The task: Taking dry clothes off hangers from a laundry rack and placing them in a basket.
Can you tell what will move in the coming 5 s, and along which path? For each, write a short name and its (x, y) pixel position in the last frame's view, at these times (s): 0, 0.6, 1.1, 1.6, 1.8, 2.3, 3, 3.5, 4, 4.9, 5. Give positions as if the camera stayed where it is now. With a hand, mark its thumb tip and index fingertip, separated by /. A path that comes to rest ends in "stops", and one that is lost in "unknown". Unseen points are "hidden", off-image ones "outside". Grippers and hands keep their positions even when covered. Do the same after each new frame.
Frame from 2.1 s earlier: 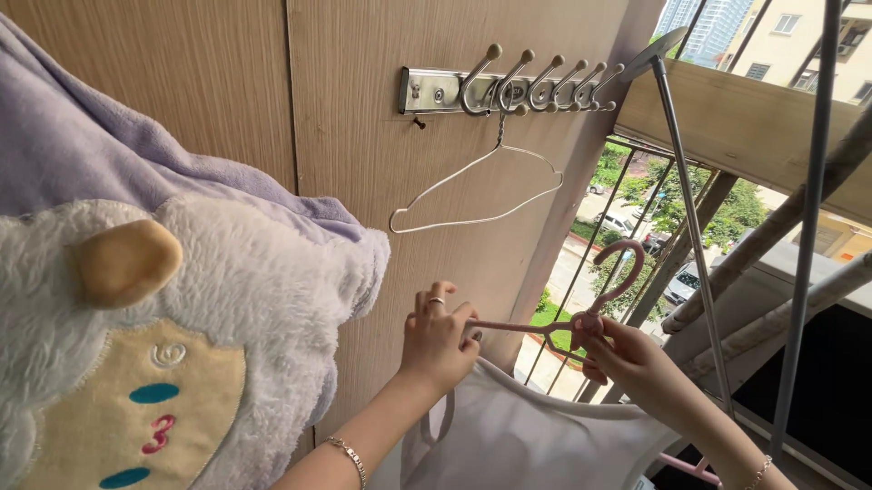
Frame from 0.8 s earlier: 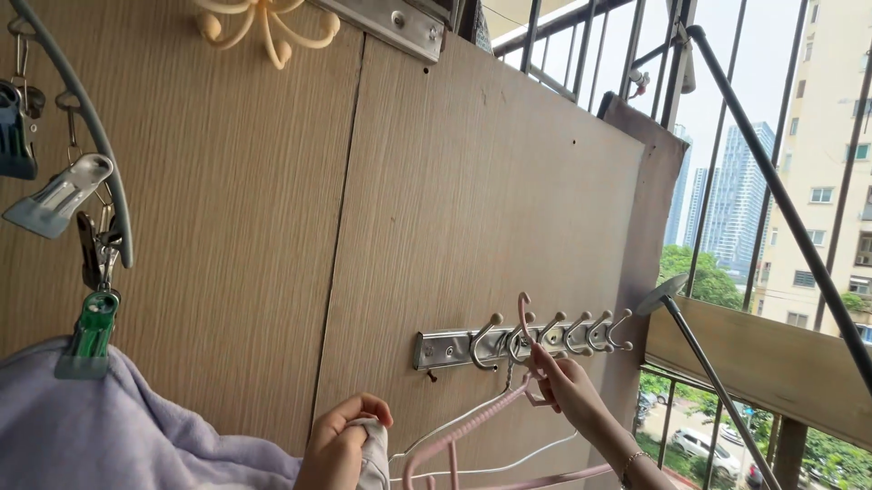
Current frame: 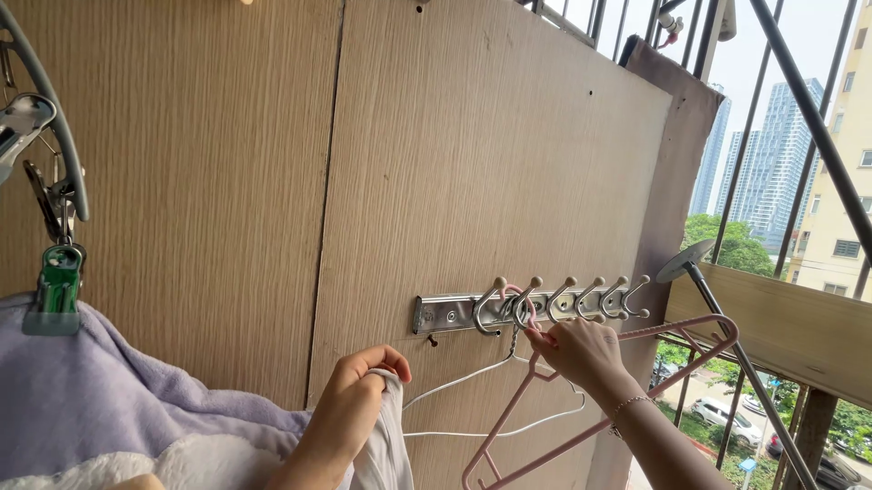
pink plastic hanger: (586, 395) (507, 373) (507, 373) hidden hidden hidden hidden hidden hidden hidden hidden
white tank top: (384, 442) outside outside hidden hidden hidden hidden hidden hidden hidden hidden
left hand: (382, 387)/(407, 387) (369, 360)/(400, 342) outside unknown
right hand: (528, 330)/(552, 358) outside outside outside outside (132, 212)/(119, 212) outside unknown

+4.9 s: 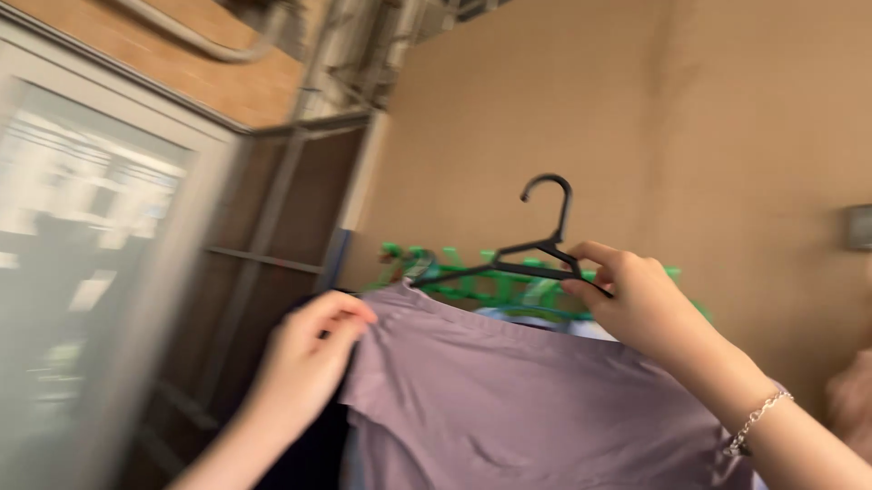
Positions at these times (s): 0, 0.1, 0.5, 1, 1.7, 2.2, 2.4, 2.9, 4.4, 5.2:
mauve underwear on black hanger: (531, 402) (604, 407) outside outside outside stops
light blue shirt on blue hanger: (545, 324) (545, 324) (545, 324) (545, 324) (569, 413) (516, 400) (500, 411) (452, 438) hidden hidden
left hand: (357, 322)/(369, 323) (393, 317)/(402, 318) (817, 390)/(807, 355) outside (517, 298)/(521, 303) (454, 301)/(455, 298) (468, 319)/(442, 280) (444, 341)/(443, 343) unknown
right hand: (566, 285)/(569, 260) (642, 283)/(639, 253) outside outside (621, 341)/(616, 326) (596, 331)/(588, 313) (588, 392)/(580, 371) (612, 455)/(567, 393) unknown

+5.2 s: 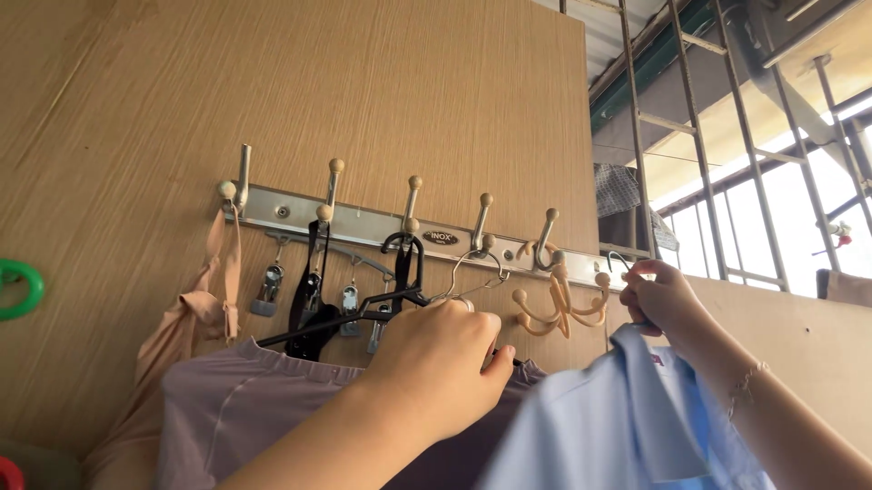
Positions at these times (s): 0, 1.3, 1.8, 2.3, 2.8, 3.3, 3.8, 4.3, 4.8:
light blue shirt on blue hanger: (634, 429) hidden hidden hidden hidden hidden hidden outside outside
left hand: (508, 353)/(476, 356) outside outside outside outside outside unknown
right hand: (629, 277)/(628, 275) outside outside outside outside outside outside outside outside

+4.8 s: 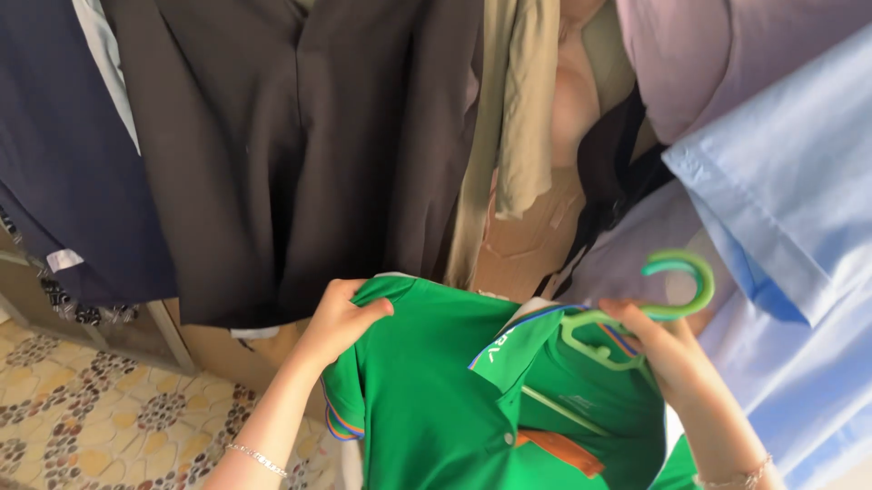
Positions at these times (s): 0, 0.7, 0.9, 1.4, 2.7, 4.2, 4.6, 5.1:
green polo shirt: (490, 395) (450, 426) (472, 451) (472, 450) (460, 443) (499, 405) (470, 423) (470, 423)
lime green plastic hanger: (606, 340) (565, 430) (557, 435) (555, 459) (559, 436) (596, 366) (558, 383) (548, 411)
teal plastic hanger: (668, 269) (620, 411) (607, 414) (647, 465) (608, 467) (609, 369) (578, 395) (567, 397)
cream patterned shorts: (534, 308) (471, 350) (352, 442) (476, 384) (448, 377) (507, 332) (503, 396) (487, 415)
left hand: (398, 308)/(398, 306) (378, 307)/(379, 302) (491, 397)/(477, 342) (381, 357)/(391, 346) (400, 347)/(407, 340) (469, 415)/(463, 353) (523, 379)/(490, 329) (437, 311)/(439, 303)
right hand: (620, 308)/(605, 302) (578, 405)/(567, 416) (571, 407)/(565, 426) (601, 460)/(599, 470) (637, 475)/(615, 471) (676, 384)/(664, 405) (626, 394)/(612, 414) (596, 400)/(584, 424)

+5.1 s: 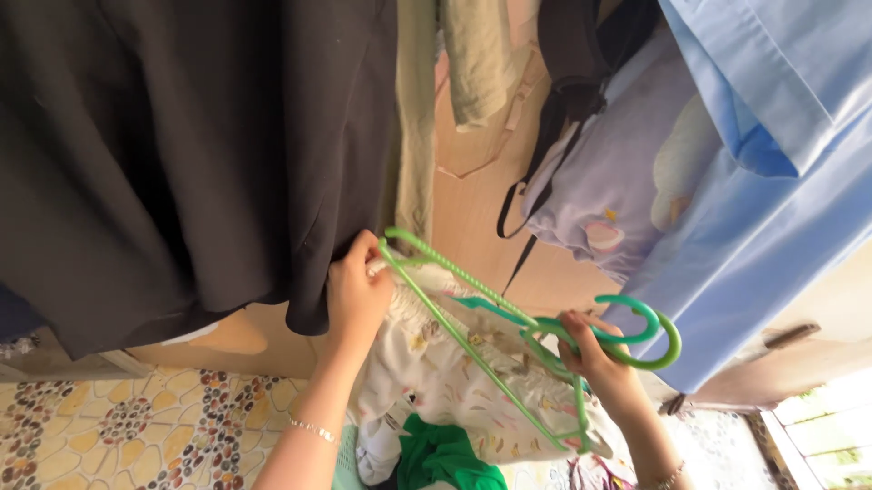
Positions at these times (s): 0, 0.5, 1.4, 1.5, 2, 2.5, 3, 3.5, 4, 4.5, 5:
lime green plastic hanger: (525, 340) (606, 342) (619, 244) (605, 239) (422, 349) outside hidden outside hidden hidden hidden
teal plastic hanger: (545, 327) (592, 288) (568, 208) (554, 211) (412, 373) outside hidden outside hidden hidden hidden
cream patterned shorts: (463, 374) (440, 388) (409, 433) (409, 433) (409, 433) hidden hidden hidden hidden hidden hidden
black shorts: (198, 163) (198, 163) (198, 163) (198, 163) (198, 163) (198, 163) (198, 163) (198, 163) (198, 163) (198, 163) outside
left hand: (379, 263)/(379, 254) (330, 294)/(340, 293) (471, 319)/(466, 319) (470, 329)/(466, 331) (162, 406)/(205, 362) outside unknown
right hand: (571, 314)/(562, 340) (678, 353)/(650, 361) (659, 274)/(625, 317) (661, 274)/(623, 323) (458, 280)/(486, 306) outside unknown

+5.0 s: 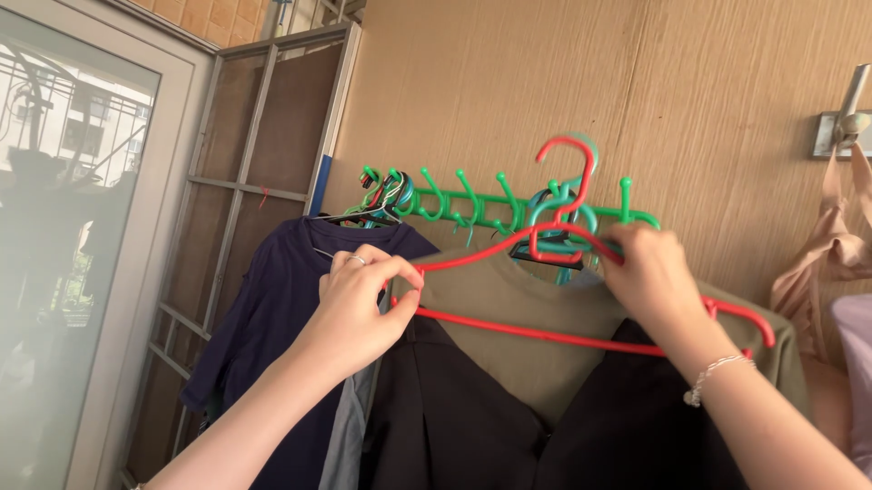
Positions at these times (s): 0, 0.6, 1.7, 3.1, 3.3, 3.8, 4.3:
red plastic hanger: (565, 279) outside outside outside outside outside outside
teal plastic hanger with notches: (561, 218) (588, 472) outside outside outside outside outside
black shorts: (545, 429) outside outside outside outside outside outside
olive long-sleeve shirt: (538, 320) outside outside outside outside outside outside
left hand: (414, 300)/(415, 291) outside/(427, 474) outside outside outside outside outside
right hand: (600, 254)/(600, 242) outside outside outside outside outside outside

